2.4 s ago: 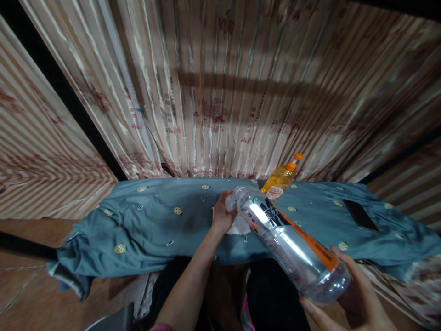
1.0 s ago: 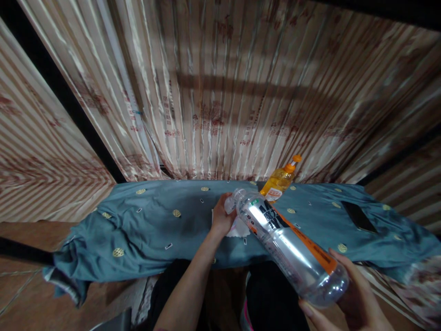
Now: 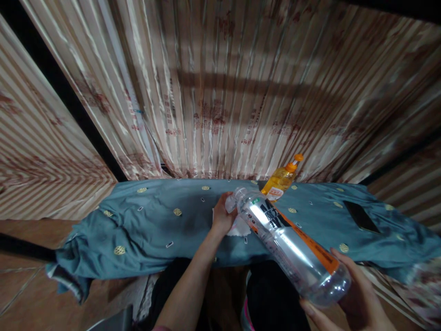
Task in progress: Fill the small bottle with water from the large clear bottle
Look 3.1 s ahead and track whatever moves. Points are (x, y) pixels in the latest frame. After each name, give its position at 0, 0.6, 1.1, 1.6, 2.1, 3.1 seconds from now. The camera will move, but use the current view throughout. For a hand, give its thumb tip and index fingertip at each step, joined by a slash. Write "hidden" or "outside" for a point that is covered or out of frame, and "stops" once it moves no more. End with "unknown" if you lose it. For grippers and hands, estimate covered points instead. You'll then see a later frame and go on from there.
large clear bottle with orange label: (291, 246) (291, 246) (292, 247) (291, 247) (290, 247) (283, 241)
right hand: (306, 293)/(334, 253) (308, 293)/(333, 255) (308, 297)/(339, 257) (306, 297)/(337, 255) (307, 296)/(336, 254) (301, 291)/(326, 246)

